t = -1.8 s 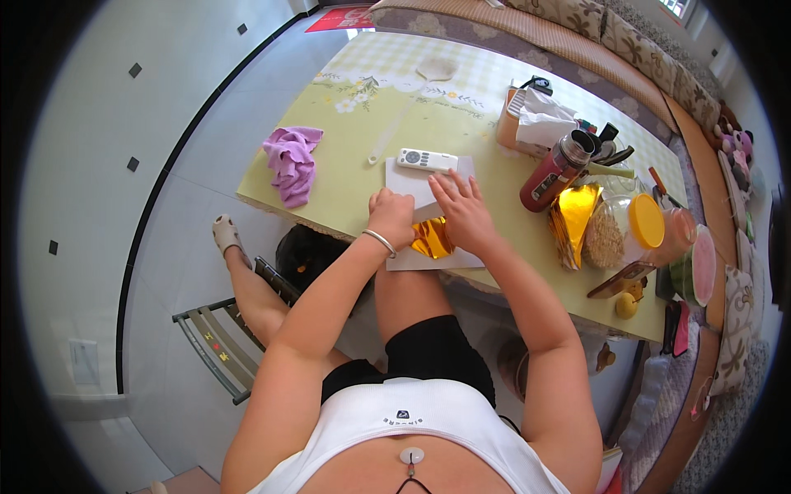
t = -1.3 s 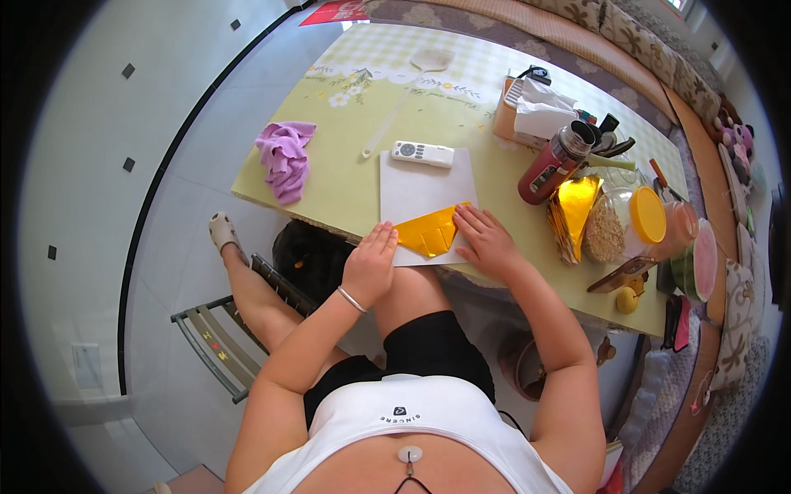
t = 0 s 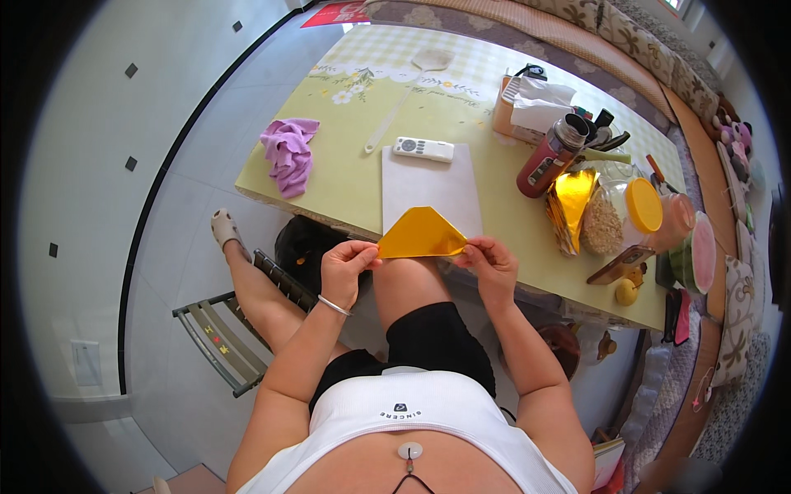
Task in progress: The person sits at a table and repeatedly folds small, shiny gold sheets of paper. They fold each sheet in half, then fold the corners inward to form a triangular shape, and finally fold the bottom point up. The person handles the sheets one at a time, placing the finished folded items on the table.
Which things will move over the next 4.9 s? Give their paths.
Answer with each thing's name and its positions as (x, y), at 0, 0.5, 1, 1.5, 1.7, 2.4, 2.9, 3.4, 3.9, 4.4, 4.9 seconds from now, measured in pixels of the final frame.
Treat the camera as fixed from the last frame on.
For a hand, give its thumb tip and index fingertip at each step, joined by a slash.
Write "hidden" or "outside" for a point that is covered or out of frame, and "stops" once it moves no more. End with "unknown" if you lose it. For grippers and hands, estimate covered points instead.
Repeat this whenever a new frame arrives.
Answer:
shiny gold paper sheet: (421, 236) (441, 252) (572, 210) (574, 195) (581, 191) (577, 189) (573, 196) stops
shiny gold paper sheet: hidden hidden hidden hidden hidden hidden hidden (440, 213) (429, 189) stops
left hand: (373, 250)/(372, 245) (395, 263)/(395, 262) (543, 235)/(543, 237) (563, 218)/(558, 228) (548, 226)/(538, 238) (415, 243)/(407, 223) (420, 248)/(415, 246) (414, 214)/(413, 211) (393, 199)/(380, 179) (392, 204)/(380, 182) (410, 205)/(428, 194)
right hand: (468, 248)/(465, 241) (482, 256)/(475, 255) (561, 266)/(554, 261) (563, 267)/(558, 262) (561, 220)/(574, 204) (524, 209)/(560, 185) (484, 231)/(485, 220) (474, 220)/(474, 207) (468, 192)/(478, 201) (468, 195)/(479, 203) (467, 192)/(485, 173)

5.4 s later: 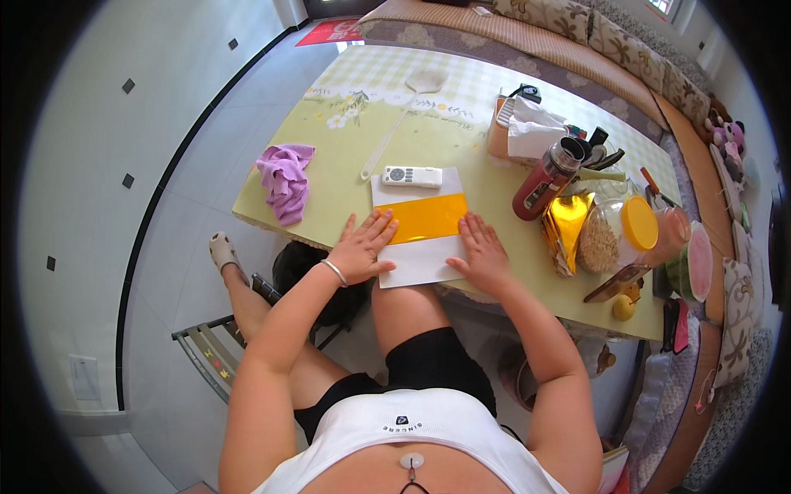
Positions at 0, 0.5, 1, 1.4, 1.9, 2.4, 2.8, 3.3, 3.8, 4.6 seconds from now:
shiny gold paper sheet: (423, 219) (422, 217) (420, 220) (423, 223) (425, 232) (426, 231) (421, 233) (439, 193) (410, 241) (424, 246)
left hand: (394, 264)/(392, 223) (382, 222)/(380, 207) (380, 216)/(380, 210) (383, 221)/(381, 226) (386, 236)/(377, 240) (404, 240)/(419, 230) (358, 257)/(384, 236) (425, 207)/(421, 213) (373, 230)/(384, 233) (402, 254)/(396, 252)
right hand: (447, 259)/(463, 220) (458, 210)/(464, 194) (462, 199)/(461, 203) (466, 206)/(467, 213) (464, 225)/(469, 231) (444, 232)/(443, 208) (460, 242)/(457, 222) (456, 214)/(453, 189) (455, 249)/(445, 235) (448, 240)/(455, 239)

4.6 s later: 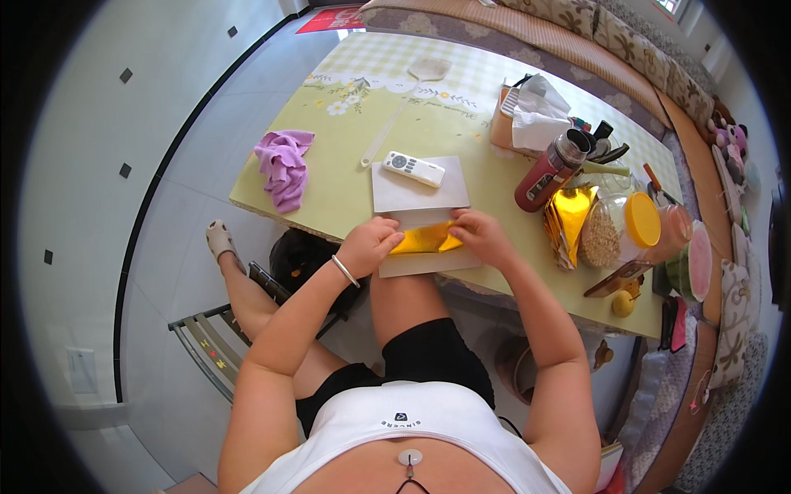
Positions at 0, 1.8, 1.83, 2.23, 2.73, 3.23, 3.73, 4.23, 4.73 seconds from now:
shiny gold paper sheet: (424, 236) (419, 231) (419, 231) (414, 216) (414, 211) (414, 211) (413, 218) (419, 230) (420, 230)
left hand: (401, 244)/(395, 242) (401, 279)/(395, 227) (398, 275)/(393, 224) (422, 246)/(423, 237) (431, 230)/(421, 237) (427, 231)/(419, 239) (380, 239)/(388, 229) (394, 247)/(397, 240) (388, 230)/(386, 210)
right hand: (448, 230)/(455, 229) (449, 255)/(446, 226) (451, 253)/(446, 225) (454, 237)/(448, 225) (445, 221)/(452, 207) (432, 254)/(436, 219) (424, 278)/(417, 235) (422, 256)/(428, 248) (422, 246)/(428, 242)

